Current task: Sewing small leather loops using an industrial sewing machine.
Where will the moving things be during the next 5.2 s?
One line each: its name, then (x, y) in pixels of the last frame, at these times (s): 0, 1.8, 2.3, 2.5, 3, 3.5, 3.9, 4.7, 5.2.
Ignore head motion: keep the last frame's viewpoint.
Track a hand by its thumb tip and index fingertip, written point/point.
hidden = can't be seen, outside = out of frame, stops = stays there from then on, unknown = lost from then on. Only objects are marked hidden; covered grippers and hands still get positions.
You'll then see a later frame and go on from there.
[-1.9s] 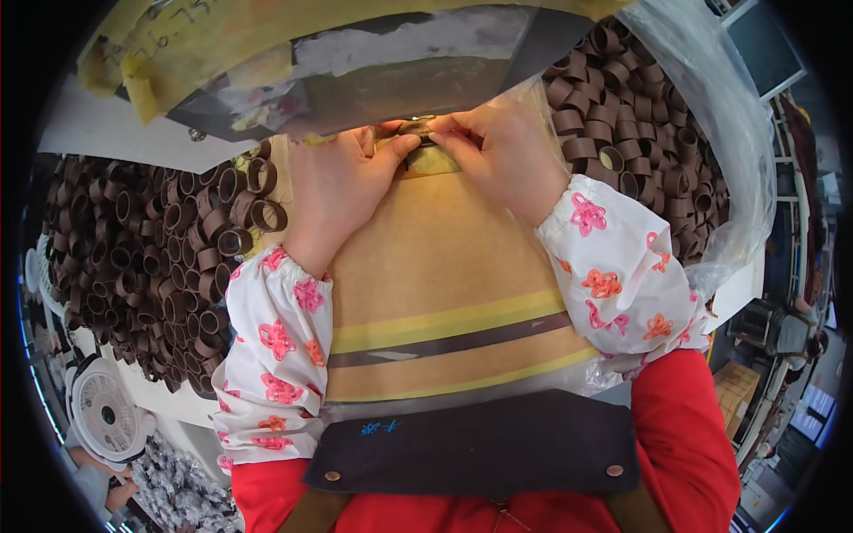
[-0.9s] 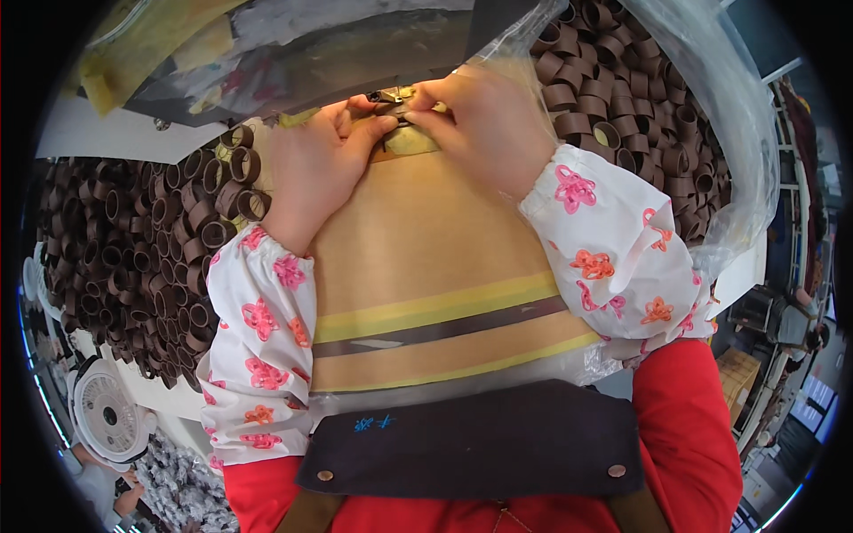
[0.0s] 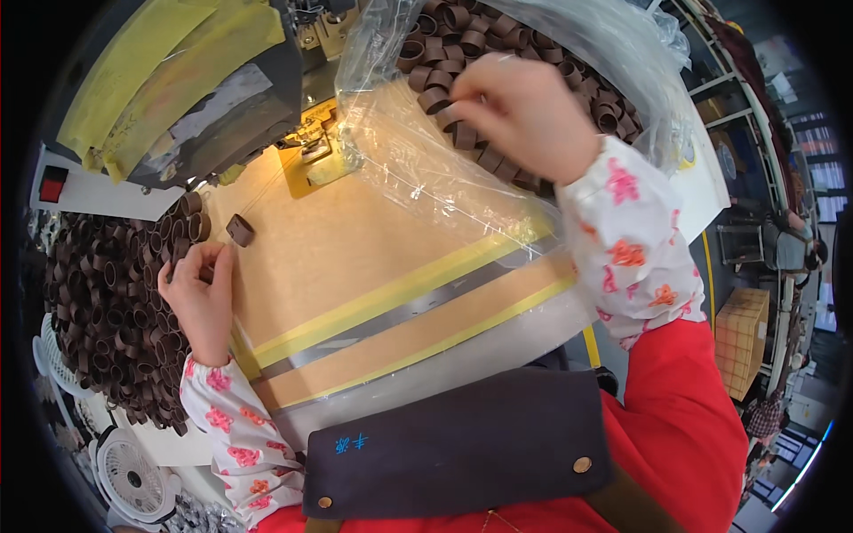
brown leather loop: hidden (326, 154) (330, 151) (331, 153) (330, 153) (319, 152) (336, 182) (329, 162) (327, 154)
left hand: (222, 250)/(218, 257) (321, 167)/(308, 159) (322, 162)/(309, 158) (321, 159)/(309, 161) (316, 161)/(305, 160) (317, 159)/(301, 158) (350, 196)/(332, 196) (318, 177)/(309, 169) (318, 163)/(306, 160)
right hand: (461, 109)/(464, 94) (342, 154)/(343, 148) (343, 149)/(350, 143) (336, 144)/(342, 137) (334, 145)/(337, 137) (336, 148)/(340, 138) (347, 180)/(343, 170) (337, 162)/(331, 153) (336, 148)/(337, 141)

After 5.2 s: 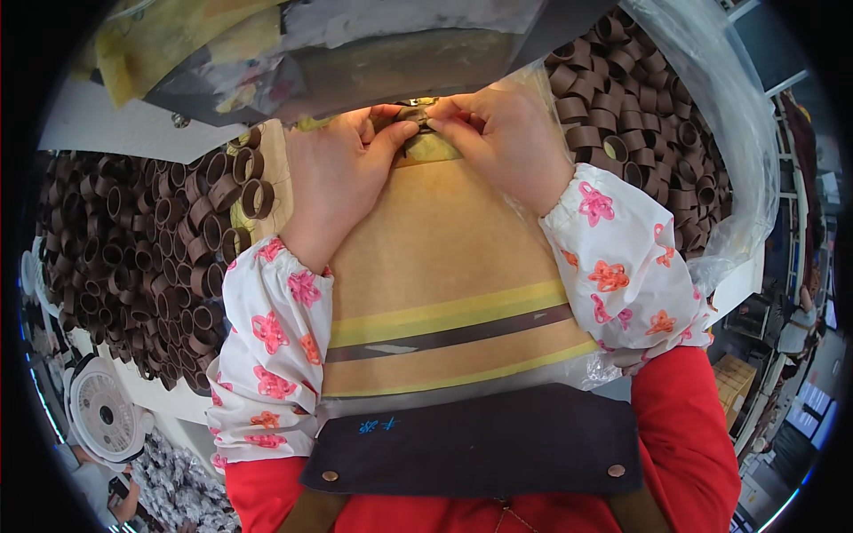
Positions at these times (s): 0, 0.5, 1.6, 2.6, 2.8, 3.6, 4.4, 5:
brown leather loop: (417, 120) (422, 118) (358, 149) (305, 148) (305, 148) hidden hidden hidden
brown leather loop: hidden hidden hidden (424, 148) (421, 153) (422, 121) stops
left hand: (408, 128)/(390, 119) (411, 123)/(391, 115) (340, 175)/(327, 184) (402, 145)/(399, 120) (403, 153)/(398, 139) (420, 133)/(398, 122) (414, 124)/(389, 117) (414, 123)/(394, 117)
right hand: (438, 118)/(439, 110) (440, 116)/(451, 109) (454, 158)/(468, 136) (446, 136)/(438, 125) (439, 140)/(434, 125) (450, 126)/(454, 118) (441, 121)/(445, 114) (441, 120)/(443, 112)

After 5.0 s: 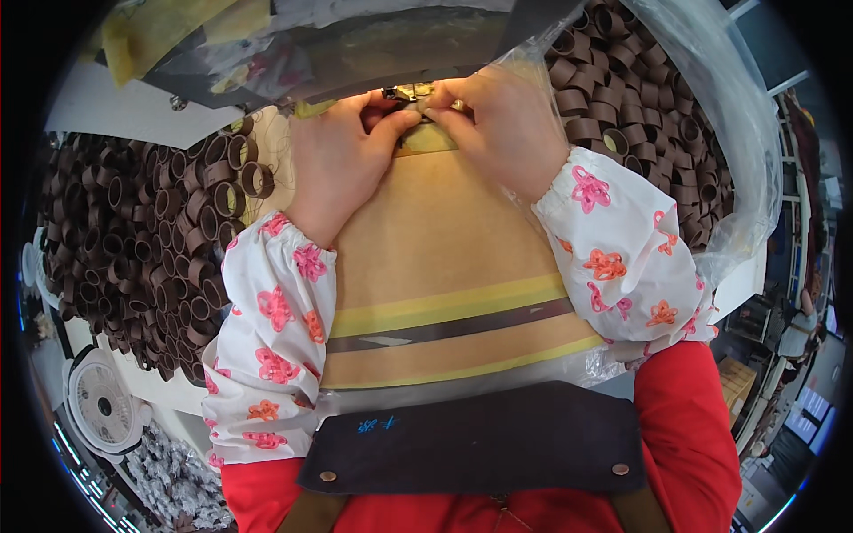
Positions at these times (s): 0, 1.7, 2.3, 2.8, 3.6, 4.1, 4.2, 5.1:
brown leather loop: (418, 111) (412, 133) (415, 110) (420, 111) (416, 108) (282, 135) stops
left hand: (411, 115)/(391, 109) (398, 149)/(391, 129) (396, 123)/(378, 127) (409, 115)/(386, 119) (399, 111)/(371, 116) (260, 202)/(254, 211) (272, 179)/(264, 177) (395, 139)/(389, 125)
right hand: (436, 111)/(439, 104) (433, 144)/(426, 132) (443, 114)/(453, 111) (443, 107)/(447, 99) (435, 109)/(441, 102) (598, 107)/(608, 102) (667, 102)/(682, 106) (435, 129)/(436, 112)

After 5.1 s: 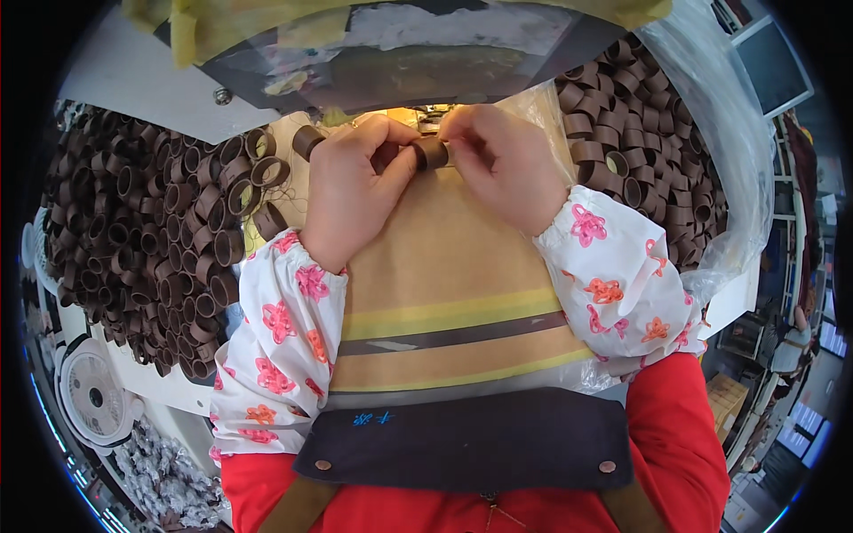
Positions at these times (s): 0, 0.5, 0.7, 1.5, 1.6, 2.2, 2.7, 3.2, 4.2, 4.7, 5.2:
brown leather loop: (429, 152) (434, 137) (430, 129) (434, 123) (434, 123) (429, 123) (430, 166) (430, 153) (431, 126) (435, 124) (423, 128)
left hand: (411, 152)/(406, 138) (427, 147)/(412, 132) (427, 137)/(405, 122) (427, 129)/(406, 125) (425, 128)/(405, 123) (425, 127)/(405, 120) (433, 198)/(411, 185) (425, 164)/(421, 160) (424, 129)/(405, 123) (426, 127)/(402, 122) (418, 130)/(394, 125)
right hand: (450, 145)/(453, 128) (454, 147)/(461, 138) (453, 135)/(456, 126) (450, 125)/(460, 120) (450, 125)/(461, 122) (447, 128)/(464, 124) (449, 182)/(458, 158) (418, 240)/(409, 231) (455, 133)/(462, 124) (457, 125)/(462, 117) (447, 127)/(456, 123)

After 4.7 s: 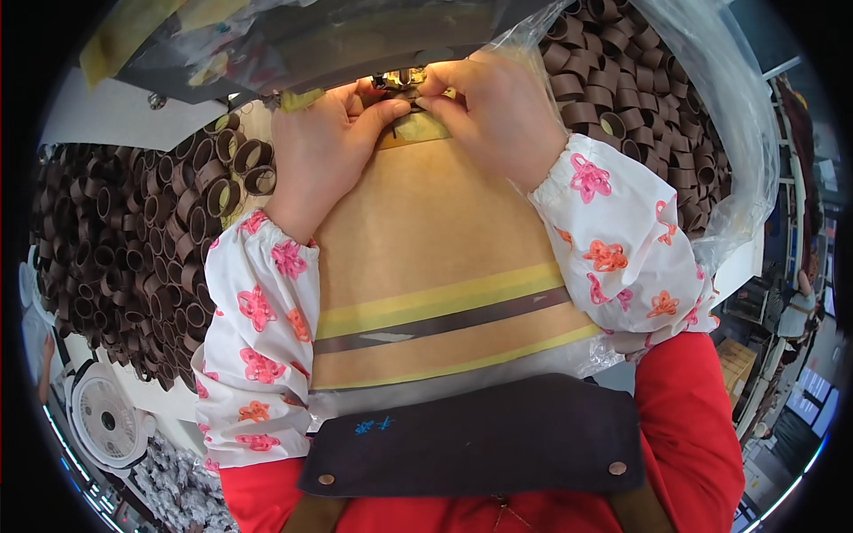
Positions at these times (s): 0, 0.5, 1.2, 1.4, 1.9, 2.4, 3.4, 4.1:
brown leather loop: (409, 100) (397, 105) (276, 175) (297, 165) (271, 118) stops
brown leather loop: hidden hidden hidden hidden (433, 136) (404, 122) (404, 100) (397, 102)
left hand: (398, 104)/(374, 102) (390, 108)/(366, 106) (259, 196)/(250, 209) (278, 178)/(267, 159) (377, 112)/(367, 81) (387, 129)/(377, 112) (403, 107)/(379, 101) (388, 109)/(366, 109)
right hand: (432, 98)/(436, 89) (421, 101)/(430, 96) (605, 134)/(610, 118) (710, 172)/(708, 159) (446, 115)/(432, 110) (421, 119)/(432, 107) (423, 99)/(424, 93) (418, 102)/(431, 94)

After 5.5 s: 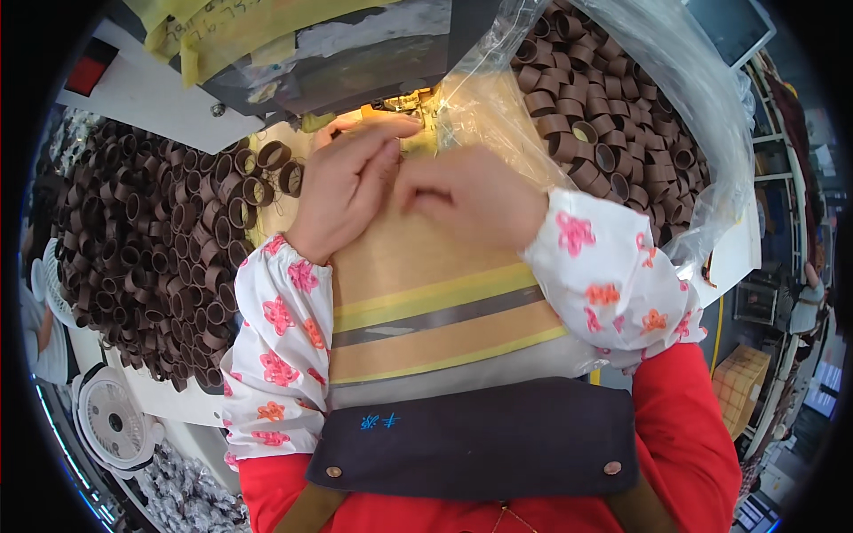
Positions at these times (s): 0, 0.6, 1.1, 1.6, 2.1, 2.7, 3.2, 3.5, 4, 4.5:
brown leather loop: hidden (408, 129) (410, 127) (405, 125) (410, 124) (294, 184) (294, 184) (294, 184) (294, 184) hidden
brown leather loop: hidden hidden hidden hidden hidden hidden (619, 114) (413, 133) (411, 132) (405, 125)
left hand: (402, 146)/(410, 139) (400, 140)/(383, 132) (400, 129)/(381, 128) (396, 128)/(375, 127) (397, 131)/(375, 126) (282, 202)/(276, 211) (376, 152)/(363, 117) (387, 135)/(375, 115) (407, 141)/(389, 132) (401, 132)/(383, 127)
right hand: (413, 198)/(403, 194) (425, 129)/(420, 119) (425, 122)/(427, 119) (429, 122)/(440, 119) (425, 125)/(436, 117) (572, 123)/(571, 111) (623, 109)/(621, 95) (421, 140)/(420, 116) (430, 136)/(430, 126) (421, 122)/(424, 117)

